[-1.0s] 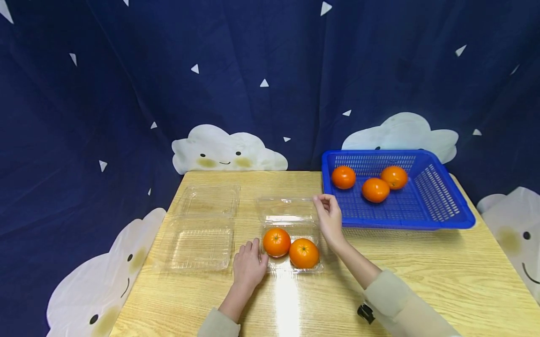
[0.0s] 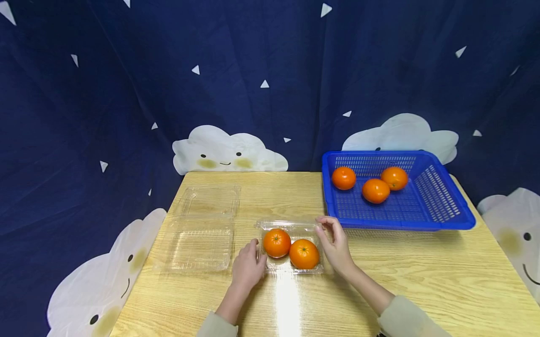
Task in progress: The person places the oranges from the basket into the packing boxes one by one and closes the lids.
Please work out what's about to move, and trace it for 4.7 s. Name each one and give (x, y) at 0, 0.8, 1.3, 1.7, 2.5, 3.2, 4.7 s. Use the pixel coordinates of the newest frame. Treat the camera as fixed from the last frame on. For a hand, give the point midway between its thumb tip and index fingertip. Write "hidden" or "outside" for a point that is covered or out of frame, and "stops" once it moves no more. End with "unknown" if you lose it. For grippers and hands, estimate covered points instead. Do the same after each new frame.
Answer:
left hand: (264, 248) (257, 242) (259, 249) (260, 255) (264, 264) stops
right hand: (320, 225) (318, 246) (318, 258) (317, 263) (324, 252) (321, 272) (321, 271)

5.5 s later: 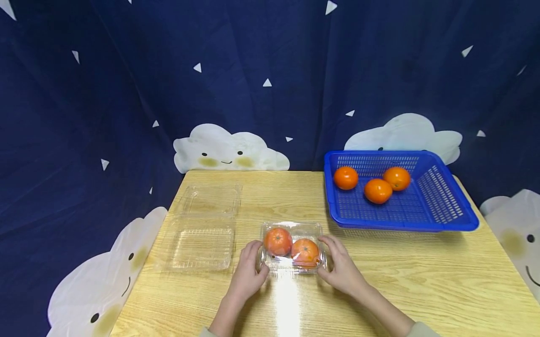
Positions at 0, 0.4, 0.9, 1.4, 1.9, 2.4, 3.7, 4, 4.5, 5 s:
clear plastic box with two oranges: (292, 247) (293, 247) (292, 247) (293, 247) (292, 242) (293, 232) (292, 205) (290, 201) (291, 194) (290, 190)
left hand: (267, 254) (277, 254) (283, 256) (283, 257) (284, 251) (285, 240) (285, 211) (284, 206) (284, 200) (284, 196)
right hand: (321, 253) (309, 256) (307, 259) (307, 259) (307, 253) (306, 241) (304, 211) (303, 206) (303, 200) (303, 196)

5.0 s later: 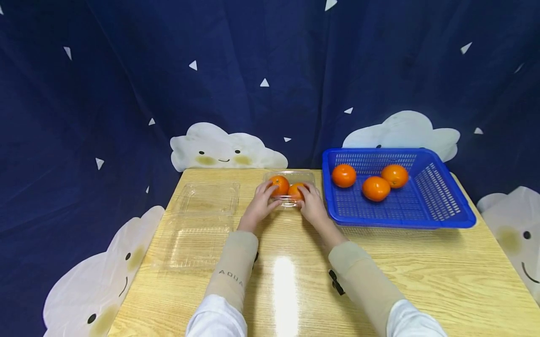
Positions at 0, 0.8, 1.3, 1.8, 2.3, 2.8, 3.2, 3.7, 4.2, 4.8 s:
left hand: (282, 194) (282, 190) (282, 190) (282, 190) (275, 194) (264, 199) (241, 204) (202, 210) (175, 224) (165, 241)
right hand: (301, 194) (301, 190) (301, 190) (301, 190) (303, 195) (297, 204) (287, 209) (269, 216) (255, 219) (247, 218)

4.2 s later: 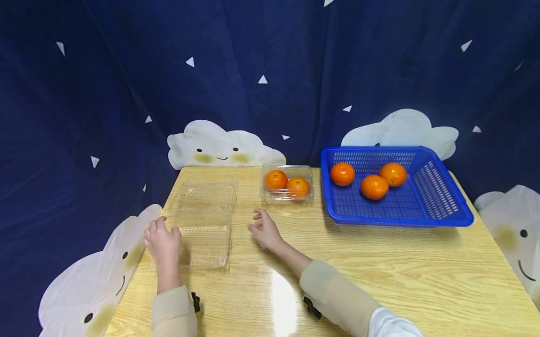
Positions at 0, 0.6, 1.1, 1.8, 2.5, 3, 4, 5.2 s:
empty clear plastic clamshell box: (200, 226) (200, 226) (200, 225) (207, 226) (213, 229) (215, 228) (224, 224) (240, 221)
left hand: (172, 223) (162, 240) (160, 243) (166, 247) (172, 250) (175, 249) (186, 246) (210, 242)
right hand: (253, 217) (245, 217) (235, 221) (238, 221) (244, 220) (246, 219) (256, 217) (276, 214)

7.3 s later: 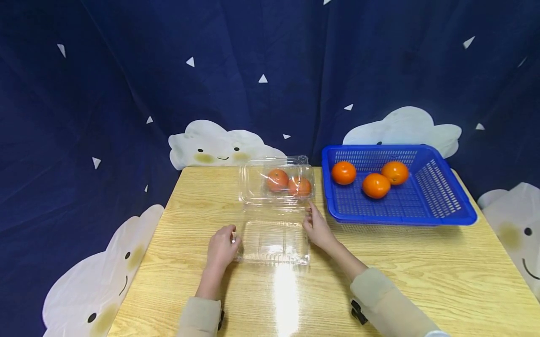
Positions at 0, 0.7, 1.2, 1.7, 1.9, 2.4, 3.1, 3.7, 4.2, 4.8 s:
right hand: (309, 210) (311, 209) (315, 209) (315, 209) (315, 211) (312, 220) (338, 201) (359, 186) (371, 182) (372, 181)

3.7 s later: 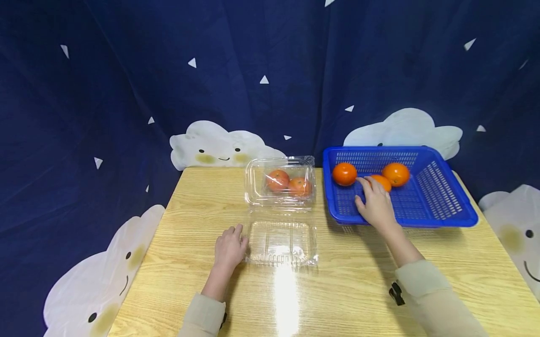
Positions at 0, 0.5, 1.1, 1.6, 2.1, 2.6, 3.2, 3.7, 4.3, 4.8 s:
orange: (377, 186) (376, 187) (376, 186) (376, 187) (376, 186) (374, 188) (374, 189) (368, 185) (360, 179) (350, 179)
right hand: (360, 187) (372, 184) (373, 183) (372, 183) (372, 185) (371, 186) (370, 188) (367, 183) (360, 178) (349, 178)

